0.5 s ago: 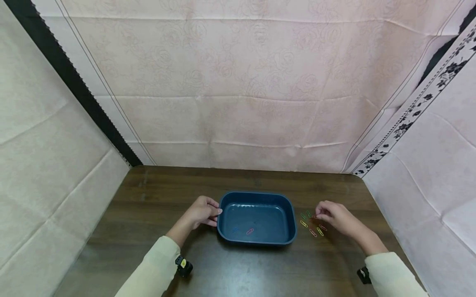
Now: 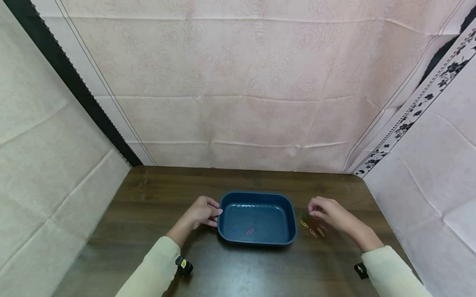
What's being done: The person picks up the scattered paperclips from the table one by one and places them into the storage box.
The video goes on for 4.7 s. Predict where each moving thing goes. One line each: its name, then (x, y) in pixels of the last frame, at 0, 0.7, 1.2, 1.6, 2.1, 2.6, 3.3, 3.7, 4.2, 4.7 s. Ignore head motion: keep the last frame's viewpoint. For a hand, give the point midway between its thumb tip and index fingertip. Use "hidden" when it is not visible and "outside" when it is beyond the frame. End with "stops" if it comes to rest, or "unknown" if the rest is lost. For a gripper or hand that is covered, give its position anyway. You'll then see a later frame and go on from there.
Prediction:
red paperclip: (309, 214) (297, 212) (287, 213) (278, 217) (268, 222) (262, 227) hidden hidden hidden hidden
right hand: (308, 213) (295, 211) (286, 212) (277, 216) (268, 222) (261, 226) (257, 231) stops

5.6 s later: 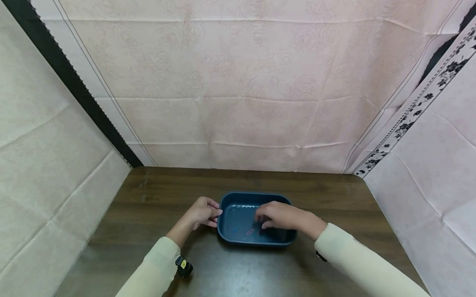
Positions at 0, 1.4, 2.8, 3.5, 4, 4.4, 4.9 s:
right hand: (257, 225) (289, 205) (314, 214) stops

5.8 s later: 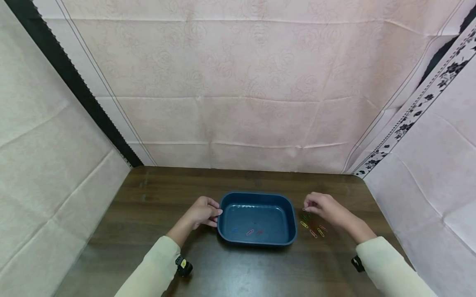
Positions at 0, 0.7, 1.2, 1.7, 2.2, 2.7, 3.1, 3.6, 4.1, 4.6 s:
pink paperclip: (304, 210) (289, 210) (279, 214) (273, 224) (270, 230) stops
right hand: (303, 210) (289, 210) (279, 215) (272, 224) (268, 229) (267, 232) (267, 233) (266, 229) (268, 220) (276, 210)

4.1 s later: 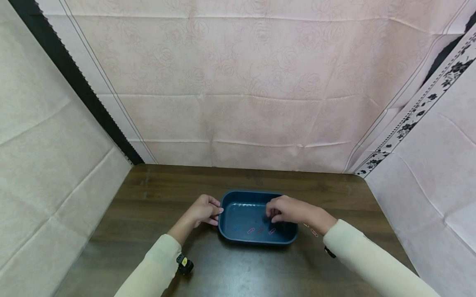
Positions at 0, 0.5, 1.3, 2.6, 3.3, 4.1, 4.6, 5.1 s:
green paperclip: hidden hidden (310, 215) (310, 215) (310, 217) (310, 216) (306, 211) (300, 204)
right hand: (269, 219) (277, 209) (296, 202) (310, 214) (310, 215) (309, 214) (307, 209) (301, 203)

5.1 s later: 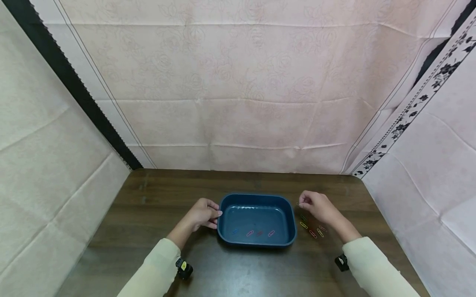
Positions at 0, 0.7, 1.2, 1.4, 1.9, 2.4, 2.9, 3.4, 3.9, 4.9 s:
green paperclip: (298, 205) (277, 202) (265, 204) (260, 206) (248, 213) (238, 219) (234, 221) hidden hidden (235, 221)
right hand: (299, 204) (278, 202) (265, 204) (260, 206) (249, 213) (237, 218) (231, 221) (231, 221) (229, 221) (235, 214)

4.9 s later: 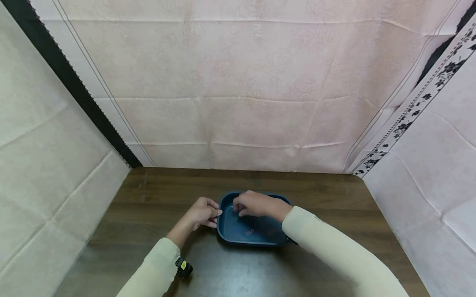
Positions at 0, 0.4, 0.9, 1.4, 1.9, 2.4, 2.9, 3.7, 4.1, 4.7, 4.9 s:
green paperclip: hidden hidden hidden (304, 218) (304, 218) (304, 218) (304, 218) (305, 218) (305, 218) (303, 211) (301, 207)
right hand: (235, 213) (242, 209) (260, 204) (280, 198) (294, 200) (299, 208) (302, 215) (304, 216) (304, 216) (303, 208) (302, 205)

